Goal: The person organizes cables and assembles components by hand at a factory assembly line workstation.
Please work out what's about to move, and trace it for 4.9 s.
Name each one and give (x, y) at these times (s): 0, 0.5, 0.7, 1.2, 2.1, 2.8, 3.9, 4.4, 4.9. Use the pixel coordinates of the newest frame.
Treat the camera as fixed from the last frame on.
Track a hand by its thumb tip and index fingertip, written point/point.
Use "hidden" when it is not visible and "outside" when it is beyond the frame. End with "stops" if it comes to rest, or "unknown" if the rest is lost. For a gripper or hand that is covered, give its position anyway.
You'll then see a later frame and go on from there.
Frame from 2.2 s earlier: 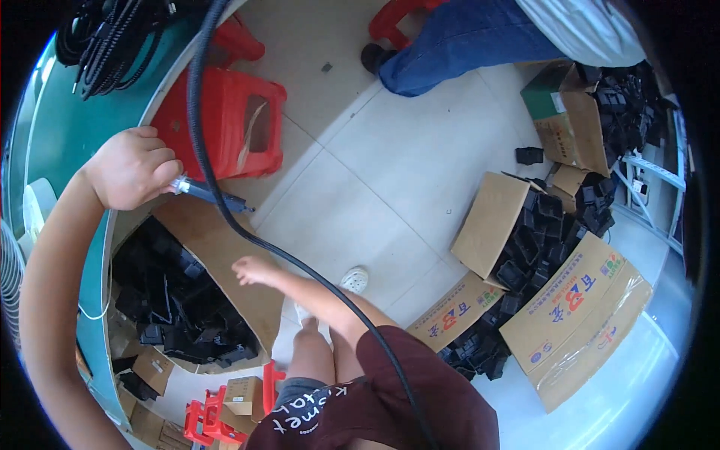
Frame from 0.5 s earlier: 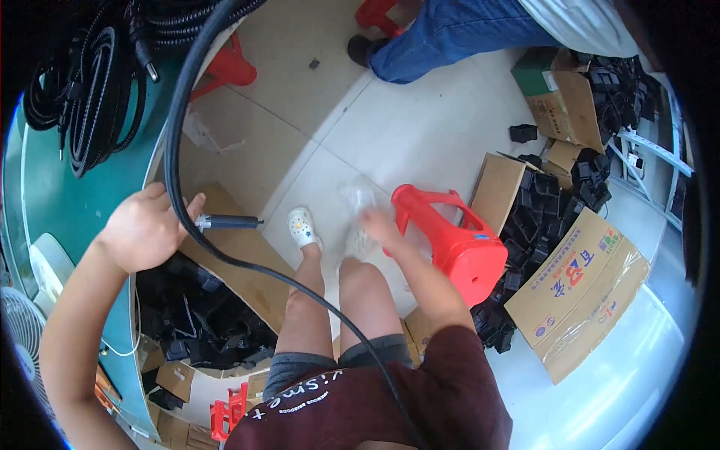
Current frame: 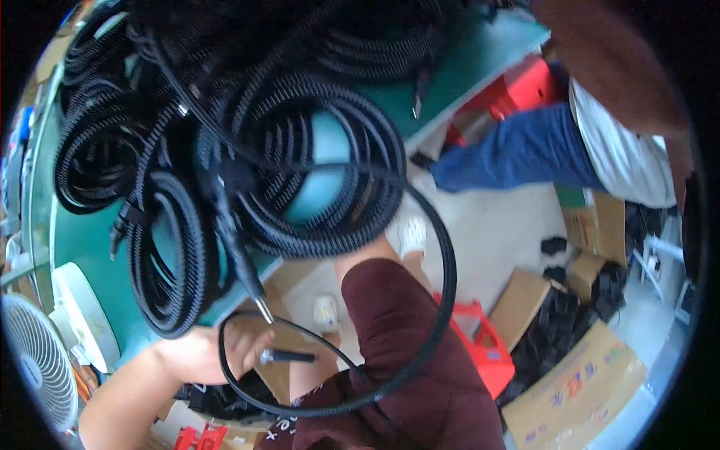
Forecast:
syringe of dark glue: (283, 357) (304, 356) (290, 362) (284, 364) (280, 365) (95, 260) (93, 250) (77, 259) (81, 358)
red stool with floral seat: (329, 213) (334, 210) (322, 238) (351, 281) (363, 311) (365, 298) hidden hidden hidden
left hand: (242, 353)/(265, 330) (242, 350)/(270, 329) (240, 352)/(266, 338) (235, 348)/(253, 335) (239, 358)/(248, 345) (113, 280)/(121, 267) (109, 268)/(119, 258) (96, 281)/(107, 266) (145, 410)/(147, 382)
right hand: outside/(492, 16) (320, 220)/(315, 213) (385, 256)/(366, 246) (415, 272)/(404, 272) (380, 303)/(393, 266) (359, 306)/(346, 267) (326, 251)/(332, 238) (402, 222)/(408, 211) (153, 421)/(124, 375)

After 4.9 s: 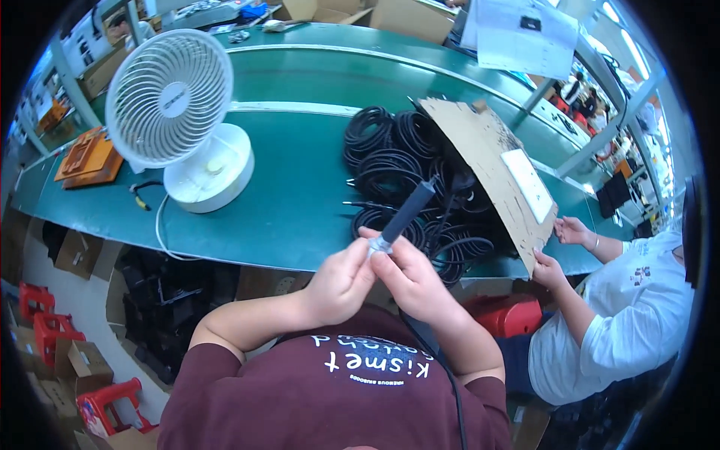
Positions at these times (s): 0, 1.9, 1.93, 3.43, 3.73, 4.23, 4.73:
syringe of dark glue: (402, 219) (476, 225) (479, 229) (550, 193) (572, 170) (570, 174) (544, 176)
white desk fan: (183, 121) (105, 183) (110, 185) (137, 163) stops
stained cardboard sheet with white pad: (501, 174) (501, 174) (501, 174) (516, 151) (522, 131) (519, 134) (508, 144)
black mesh waist bag: (456, 180) (456, 180) (456, 180) (456, 180) (456, 180) (466, 183) (472, 178)
left hand: (373, 256)/(379, 252) (131, 202)/(117, 199) (134, 204)/(118, 201) (471, 140)/(469, 150) (499, 213)/(498, 195) (495, 183)/(486, 160) (475, 147)/(465, 141)
right hand: (377, 262)/(367, 238) (475, 272)/(462, 278) (483, 273)/(470, 280) (527, 202)/(519, 197) (548, 173)/(541, 168) (546, 177)/(540, 171) (523, 185)/(518, 180)

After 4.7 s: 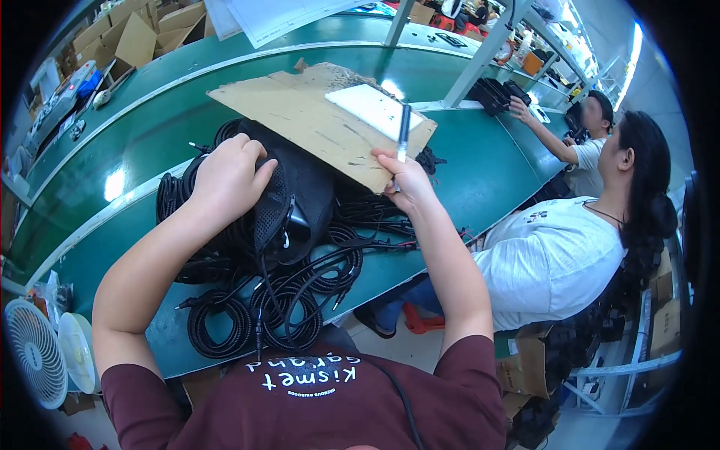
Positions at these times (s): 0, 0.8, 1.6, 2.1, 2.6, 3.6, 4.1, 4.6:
syringe of dark glue: (404, 135) (374, 135) stops
black mesh waist bag: (292, 197) (286, 196) (286, 196) (285, 199) (289, 231) (594, 418) outside outside
left hand: (271, 164)/(258, 160) (293, 373)/(302, 336) (362, 359)/(384, 330) (263, 170)/(288, 162) (278, 172)/(286, 163) (416, 369)/(406, 355) (238, 392)/(242, 383) (141, 427)/(146, 424)
right hand: (382, 154)/(375, 150) (386, 144)/(397, 140) (426, 440)/(387, 422) (489, 428)/(483, 428) (544, 357)/(515, 347) unknown

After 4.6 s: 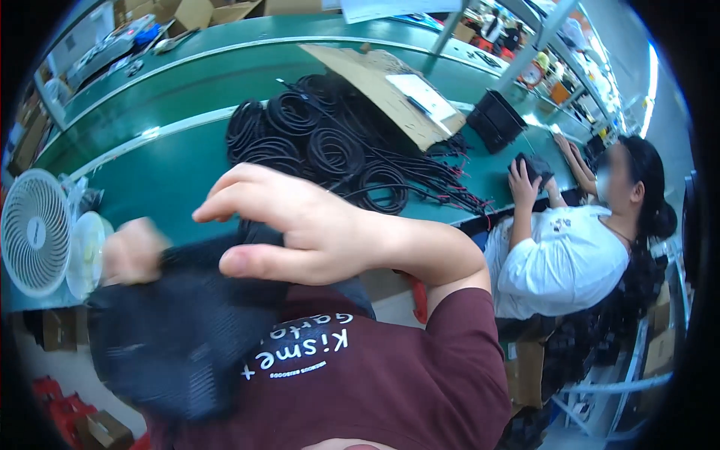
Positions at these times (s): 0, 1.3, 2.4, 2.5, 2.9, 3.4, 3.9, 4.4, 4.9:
black mesh waist bag: (180, 332) (145, 288) (124, 167) (126, 169) (120, 188) stops
bunch of coiled black cables: (321, 146) (321, 146) (321, 146) (321, 146) (321, 146) (321, 146) (321, 146) (321, 159) (321, 162)
left hand: (174, 269)/(180, 271) (163, 374)/(118, 358) (119, 166)/(113, 161) (132, 166)/(125, 159) (206, 184)/(199, 172) (204, 178)/(199, 169) (354, 213)/(363, 167) (324, 195)/(330, 171) (281, 188)/(285, 158)
right hand: (239, 271)/(210, 217) (127, 336)/(120, 330) (399, 307)/(398, 303) (398, 313)/(398, 320) (368, 325)/(365, 331) (362, 289)/(355, 295) (420, 234)/(415, 211) (411, 185)/(402, 141) (409, 186)/(411, 176)

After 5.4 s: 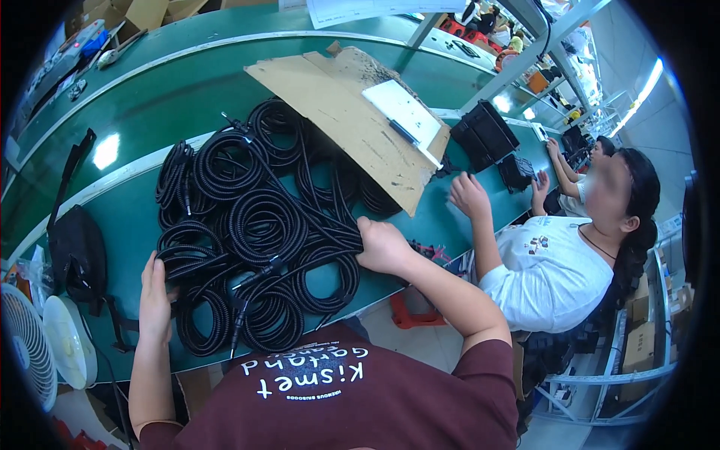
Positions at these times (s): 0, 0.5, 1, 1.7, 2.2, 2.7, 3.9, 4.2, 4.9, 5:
black mesh waist bag: (79, 256) (79, 256) (79, 256) (79, 256) (74, 231) (52, 225) (163, 273) (160, 270) (172, 276) (172, 276)
bunch of coiled black cables: (259, 225) (217, 225) (200, 214) (177, 188) (182, 190) (185, 189) (144, 150) (135, 152) (148, 170) (150, 164)
left hand: (154, 263)/(157, 253) (191, 329)/(233, 333) (176, 314)/(214, 295) (144, 244)/(141, 245) (56, 218)/(43, 230) (28, 213)/(22, 205) (150, 276)/(147, 261) (166, 270)/(149, 230) (222, 255)/(209, 231) (229, 264)/(218, 240)
right hand: (364, 250)/(365, 233) (276, 251)/(287, 229) (278, 257)/(285, 229) (230, 251)/(245, 223) (226, 269)/(239, 237) (226, 258)/(228, 232) (152, 209)/(141, 180) (199, 135)/(203, 131) (217, 95)/(234, 90) (215, 93)/(226, 90)

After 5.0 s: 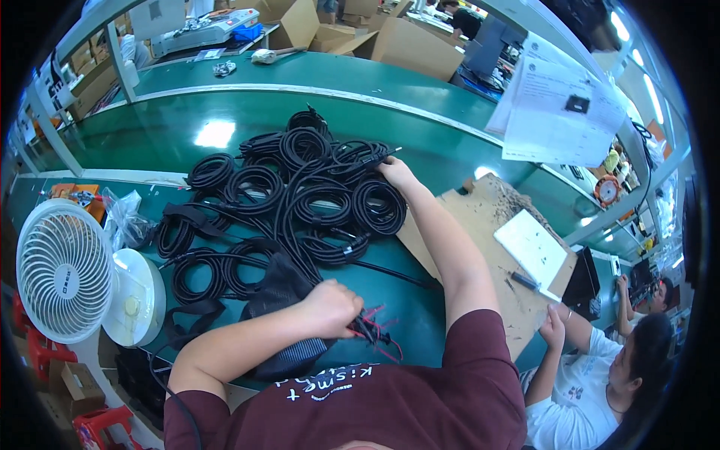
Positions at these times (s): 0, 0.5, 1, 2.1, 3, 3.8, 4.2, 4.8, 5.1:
black mesh waist bag: (283, 315) (283, 315) (283, 315) (278, 321) (194, 306) (187, 304) stops
bunch of coiled black cables: (287, 205) (249, 218) (260, 220) (249, 229) (275, 225) (266, 207) (255, 210) (244, 208) (236, 219)
left hand: (347, 332)/(344, 310) (350, 342)/(351, 325) (358, 335)/(367, 291) (269, 348)/(247, 321) (185, 343)/(180, 345) (312, 331)/(317, 290) (317, 324)/(327, 297) (323, 318)/(330, 297) (318, 314)/(326, 297)
right hand: (364, 162)/(370, 160) (290, 144)/(288, 132) (317, 157)/(316, 145) (354, 338)/(350, 317) (356, 341)/(353, 318) (312, 157)/(348, 137) (299, 129)/(312, 133) (227, 146)/(245, 127) (269, 131)/(288, 110)

